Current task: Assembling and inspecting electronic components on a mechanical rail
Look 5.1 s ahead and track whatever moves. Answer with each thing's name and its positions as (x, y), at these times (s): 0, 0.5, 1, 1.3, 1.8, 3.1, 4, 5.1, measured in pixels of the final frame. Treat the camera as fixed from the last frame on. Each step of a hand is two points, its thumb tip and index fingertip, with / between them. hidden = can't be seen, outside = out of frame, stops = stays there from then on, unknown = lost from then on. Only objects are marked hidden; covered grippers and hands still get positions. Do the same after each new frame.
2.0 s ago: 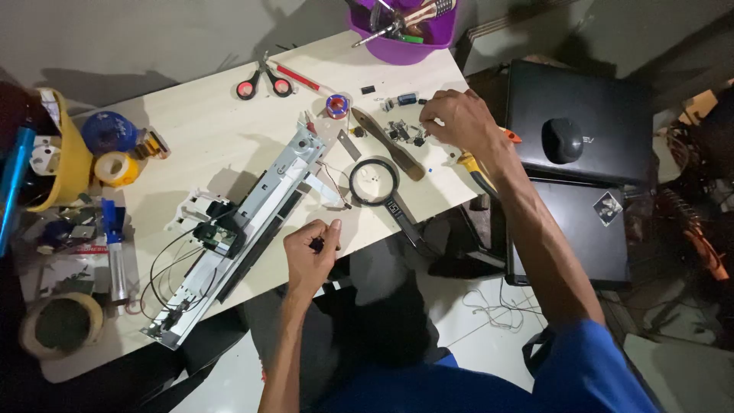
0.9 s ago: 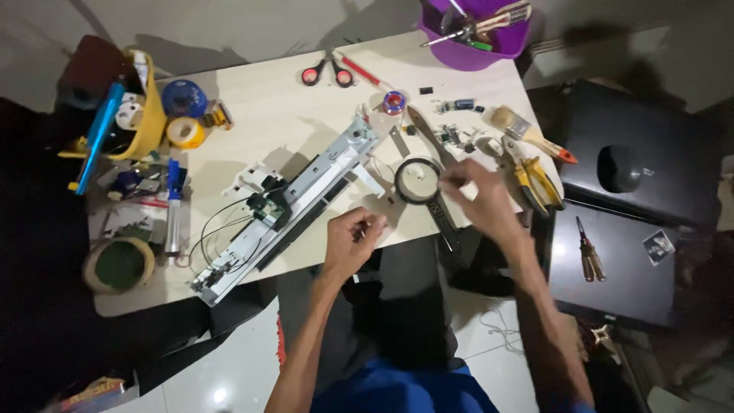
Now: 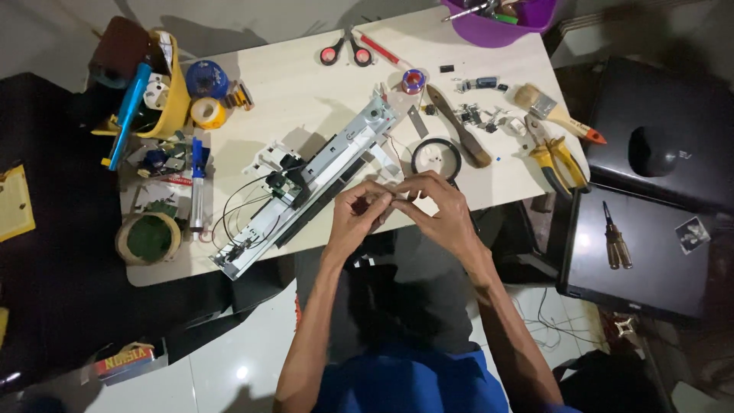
left hand: (390, 196)/(394, 199) (384, 191)/(386, 195) (360, 189)/(361, 202) (367, 189)/(367, 200) (392, 194)/(392, 194) (367, 185)/(370, 197) (376, 177)/(380, 184) (372, 174)/(379, 174)
right hand: (393, 201)/(394, 189) (425, 199)/(426, 193) (455, 184)/(455, 189) (475, 180)/(477, 182) (628, 234)/(648, 232) (617, 231)/(642, 227) (554, 131)/(565, 111) (386, 132)/(387, 99)

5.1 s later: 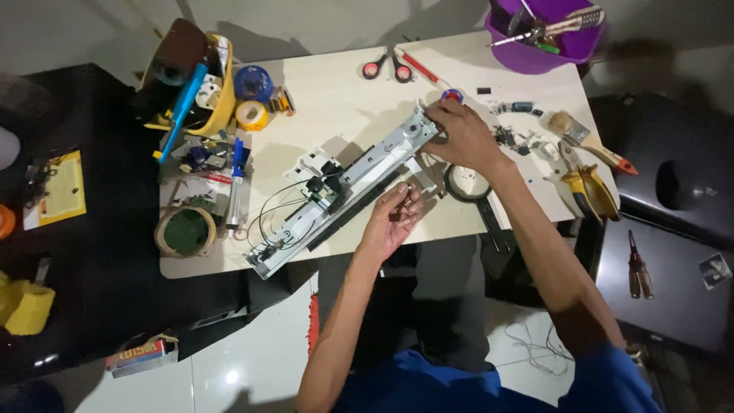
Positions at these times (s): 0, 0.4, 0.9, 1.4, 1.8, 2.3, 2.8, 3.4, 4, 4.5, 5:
small red-handled screwdriver: (433, 115) (438, 115) (473, 115) (459, 200) (455, 200) (454, 202) (456, 207) (452, 210) (449, 208) (461, 223) (457, 221)
tiny metal electronic component: hidden hidden hidden (432, 191) (430, 193) (431, 196) (435, 199) (439, 201) (437, 203) (444, 212) hidden
left hand: (407, 186)/(413, 187) (407, 186)/(413, 187) (407, 191)/(409, 193) (423, 190)/(428, 191) (430, 193)/(433, 192) (429, 192)/(432, 194) (437, 198)/(439, 200) (430, 200)/(433, 197) (429, 197)/(434, 194) (436, 205)/(440, 208) (415, 229)/(413, 234)
right hand: (420, 148)/(424, 116) (429, 138)/(431, 107) (471, 122)/(475, 111) (482, 209)/(467, 195) (480, 210)/(468, 195) (482, 210)/(468, 194) (472, 216)/(464, 209) (458, 218)/(453, 207) (458, 218)/(451, 206) (439, 217)/(448, 206) (442, 218)/(445, 213)

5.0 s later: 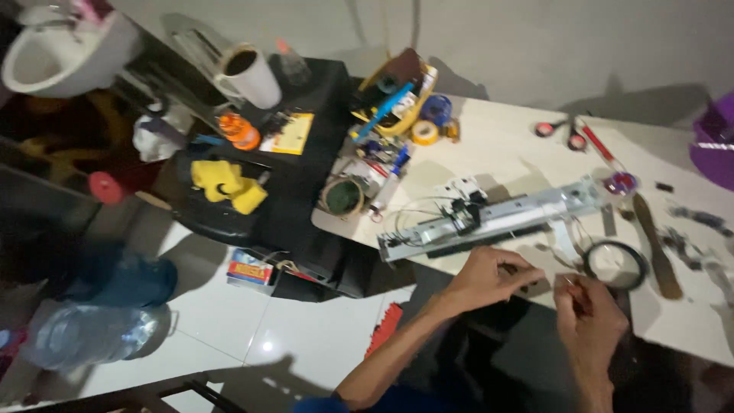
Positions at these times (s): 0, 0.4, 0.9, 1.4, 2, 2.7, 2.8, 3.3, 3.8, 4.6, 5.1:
orange screwdriver bit holder: (240, 131) (240, 131) (255, 124) (231, 126) (419, 171) (557, 276) (557, 274) (564, 273) (576, 276) stops
small red-handled screwdriver: (579, 297) (590, 304) (592, 319) (614, 318) (616, 322) (624, 332) (618, 328) (600, 326) (576, 323) (583, 331) (584, 338)
tiny metal electronic component: hidden hidden hidden (593, 295) (594, 301) (598, 310) (591, 308) (575, 302) hidden hidden hidden
left hand: (541, 275)/(535, 281) (318, 141)/(301, 138) (268, 128)/(263, 124) (253, 130)/(224, 128) (430, 193)/(421, 161) (556, 295)/(566, 266) (555, 295)/(567, 265) (562, 296)/(561, 253) (591, 309)/(591, 294) (578, 269)/(571, 265) (585, 276)/(572, 273)
right hand: (566, 286)/(571, 282) (578, 295)/(581, 305) (579, 306)/(577, 298) (592, 303)/(598, 320) (596, 308)/(593, 305) (598, 312)/(596, 322) (593, 310)/(591, 317) (571, 305)/(573, 304) (562, 314)/(564, 318) (558, 315)/(569, 329) (561, 320)/(573, 345)

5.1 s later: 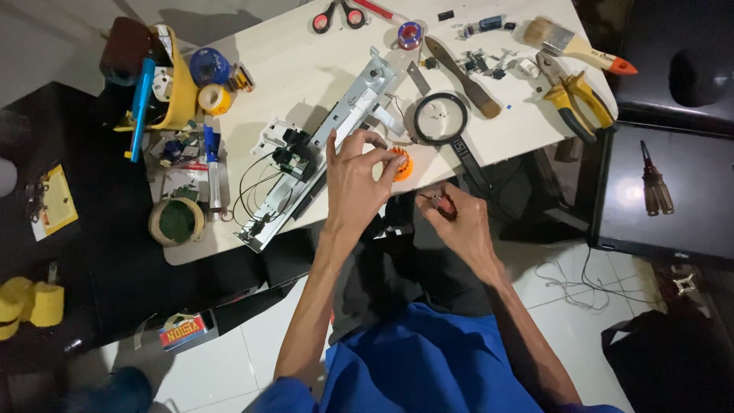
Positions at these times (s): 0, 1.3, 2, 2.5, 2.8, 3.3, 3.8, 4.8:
small red-handled screwdriver: (444, 204) (453, 192) (457, 211) (465, 218) (469, 217) (468, 211) stops
tiny metal electronic component: hidden (422, 182) (423, 186) (422, 198) (425, 199) (426, 196) (426, 191) (426, 188)
left hand: (405, 158)/(395, 161) (408, 161)/(401, 163) (419, 190)/(421, 195) (419, 196)/(425, 201) (421, 198)/(426, 200) (423, 199)/(427, 199) (425, 196)/(428, 196) (423, 191)/(427, 193)
right hand: (421, 202)/(440, 216) (422, 187)/(424, 189) (429, 195)/(429, 186) (428, 208)/(428, 192) (429, 208)/(430, 191) (427, 203)/(430, 187) stops

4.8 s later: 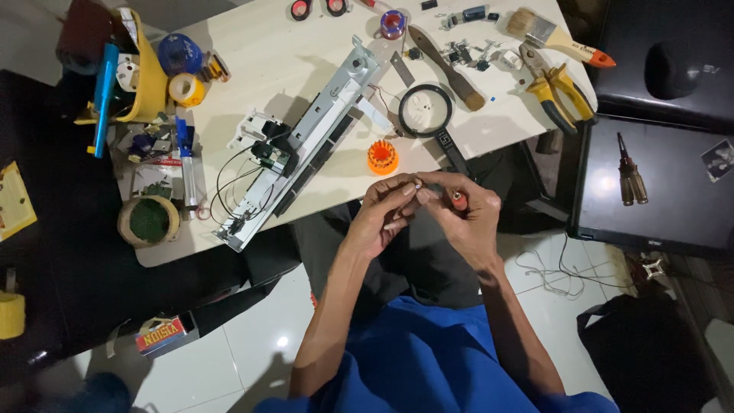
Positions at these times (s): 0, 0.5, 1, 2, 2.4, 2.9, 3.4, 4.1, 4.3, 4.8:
black magnifying glass: (434, 123) (434, 123) (434, 123) (443, 123) (428, 121) (428, 121) (428, 121) (450, 115) (488, 126) (501, 194)
small red-handled screwdriver: (459, 201) (506, 179) (548, 168) hidden hidden hidden hidden hidden hidden (543, 256)
tiny metal electronic component: (417, 182) (470, 157) (485, 163) (451, 194) (450, 196) (447, 196) (438, 194) (443, 179) (450, 166) (451, 181)
left hand: (414, 186)/(418, 188) (467, 163)/(470, 162) (485, 166)/(486, 169) (449, 196)/(452, 195) (448, 199)/(452, 198) (447, 200)/(451, 200) (438, 198)/(442, 198) (441, 182)/(446, 182) (446, 168)/(451, 170) (451, 172)/(441, 168)
right hand: (418, 193)/(420, 176) (471, 166)/(471, 152) (532, 152)/(509, 155) (438, 151)/(452, 137) (423, 118)/(425, 106) (422, 115)/(422, 109) (468, 87)/(473, 83) (450, 142)/(465, 125) (482, 150)/(502, 136) (508, 214)/(519, 197)

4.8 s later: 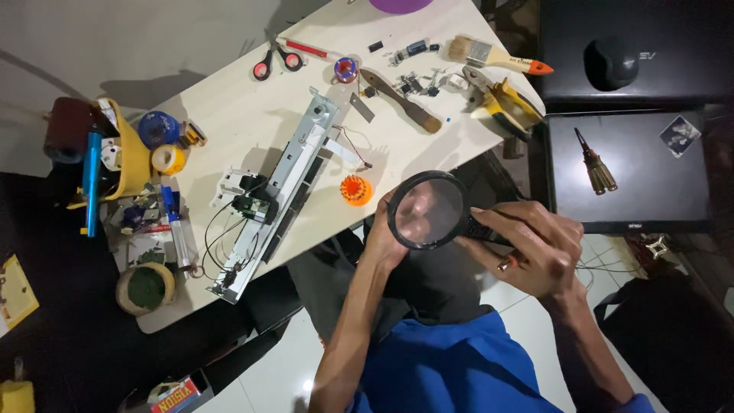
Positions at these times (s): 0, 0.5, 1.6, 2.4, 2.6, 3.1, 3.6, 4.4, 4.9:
black magnifying glass: (445, 216) (444, 218) (400, 158) stops
small red-handled screwdriver: (506, 264) (508, 268) hidden (438, 211) (440, 211) (452, 178) hidden hidden hidden
tiny metal electronic component: (420, 203) hidden (411, 211) (405, 203) (404, 204) (420, 167) hidden hidden hidden
left hand: (417, 195)/(409, 193) (419, 199)/(415, 188) (411, 212)/(414, 215) (411, 209)/(413, 209) (410, 209)/(411, 209) (400, 226)/(412, 225) (329, 290)/(372, 286) (327, 271)/(367, 270) (325, 271)/(370, 271)
right hand: (469, 228)/(472, 212) (467, 235)/(472, 213) (409, 176)/(418, 161) (408, 208)/(401, 200) (409, 211)/(404, 202) (420, 178)/(422, 168) (428, 138)/(418, 134) (447, 107)/(435, 102) (451, 81)/(426, 83)

